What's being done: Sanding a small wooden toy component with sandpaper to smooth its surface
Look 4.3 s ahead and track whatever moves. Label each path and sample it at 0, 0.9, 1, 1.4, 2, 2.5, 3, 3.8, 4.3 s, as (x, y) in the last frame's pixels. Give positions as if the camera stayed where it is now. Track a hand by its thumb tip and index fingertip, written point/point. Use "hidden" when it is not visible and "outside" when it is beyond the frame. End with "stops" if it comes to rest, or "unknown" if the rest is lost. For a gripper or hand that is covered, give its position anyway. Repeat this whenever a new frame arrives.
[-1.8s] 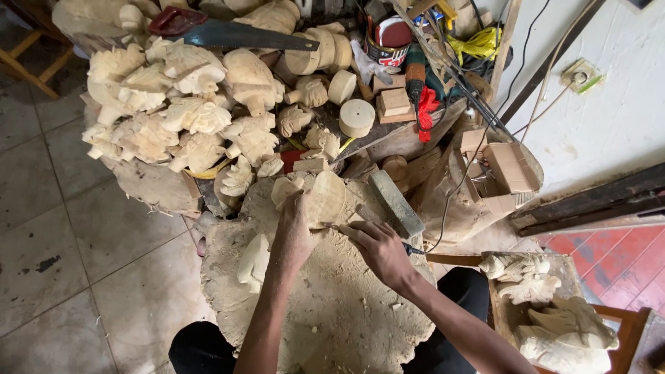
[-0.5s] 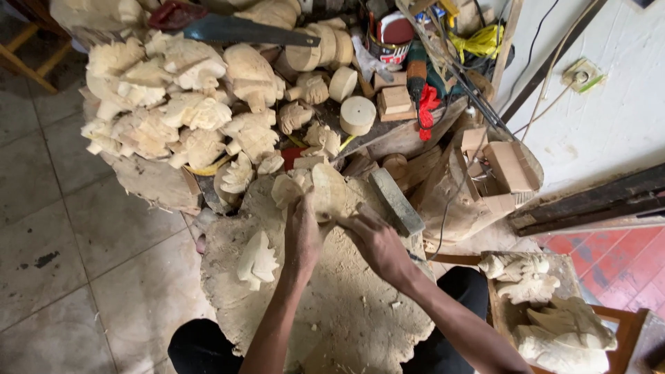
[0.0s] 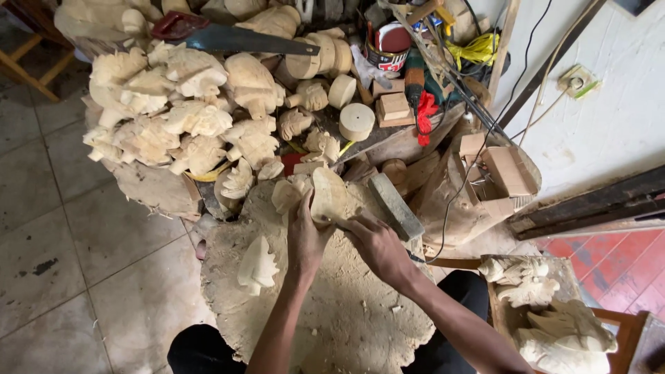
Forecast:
black corded rotary tool: (372, 237) (372, 235) (373, 237) (373, 228) (376, 178) (377, 167) (384, 195) (377, 216) (372, 214)
right hand: (344, 235)/(341, 231) (342, 228)/(338, 233) (342, 231)/(339, 234) (350, 224)/(344, 224) (345, 178)/(339, 173) (349, 177)/(340, 173) (359, 201)/(348, 201) (354, 216)/(348, 212) (346, 216)/(342, 217)

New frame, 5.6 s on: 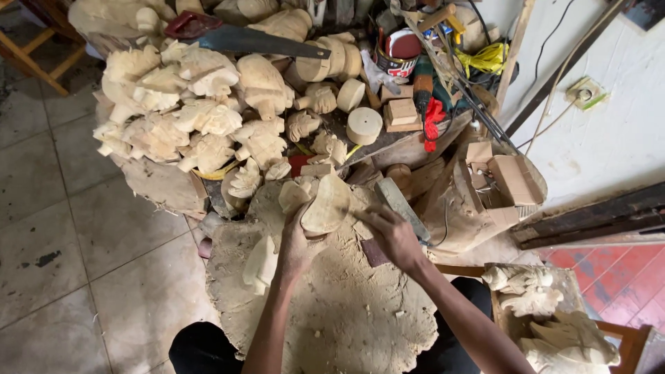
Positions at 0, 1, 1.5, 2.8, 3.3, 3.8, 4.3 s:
rounded wooden toy piece with peg: (326, 206) (317, 201) (332, 215) (341, 219) (342, 232) stops
black corded rotary tool: (387, 226) (389, 223) (400, 215) (392, 208) (390, 209) (389, 215) (382, 214)
left hand: (335, 236)/(312, 201) (325, 228)/(304, 196) (334, 229)/(315, 203) (332, 235)/(320, 201) (344, 237)/(345, 205) (347, 237)/(346, 205) (354, 234)/(348, 203)
right hand: (364, 223)/(356, 218) (369, 225)/(361, 217) (382, 217)/(379, 205) (382, 219)/(387, 200) (384, 225)/(381, 196) (389, 231)/(372, 195) (386, 236)/(373, 198)

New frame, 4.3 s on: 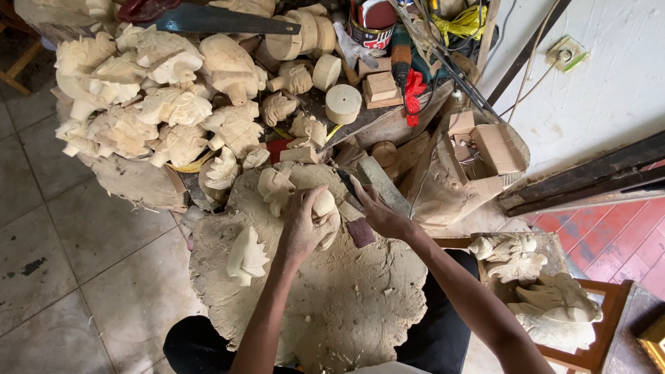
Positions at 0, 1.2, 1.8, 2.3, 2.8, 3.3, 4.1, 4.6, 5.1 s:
black corded rotary tool: (359, 196) (371, 207) stops
small maroon sandpaper piece: (361, 232) (358, 214) (320, 220) (325, 201) (325, 197) (327, 200) (325, 215) (329, 200) (329, 208)
left hand: (334, 218)/(325, 187) (319, 256)/(284, 212) (337, 246)/(304, 201) (335, 245)/(308, 220) (342, 242)/(305, 201) (349, 235)/(307, 194) (345, 238)/(311, 188) (343, 241)/(308, 193) (311, 261)/(301, 228)
right hand: (369, 216)/(353, 179) (354, 209)/(350, 206) (324, 216)/(318, 208) (329, 217)/(324, 216) (322, 214)/(311, 210) (324, 216)/(316, 210) (329, 220)/(322, 216) (334, 219)/(326, 215) (336, 226)/(330, 223)

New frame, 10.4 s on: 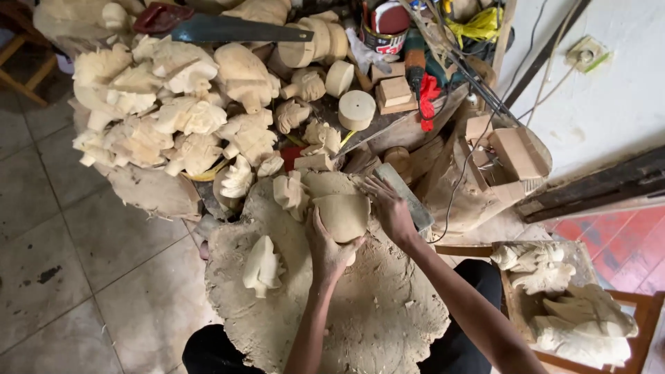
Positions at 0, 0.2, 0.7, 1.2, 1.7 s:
small maroon sandpaper piece: (368, 188) (356, 193) (346, 196) (340, 201) (333, 222)
left hand: (363, 242)/(314, 205) (365, 257)/(310, 221) (352, 256)/(309, 213) (346, 247)/(315, 194) (351, 246)/(315, 192)
right hand: (368, 198)/(358, 188) (353, 201)/(344, 195) (348, 205)/(339, 198) (341, 212)/(332, 203) (339, 201)/(325, 196)

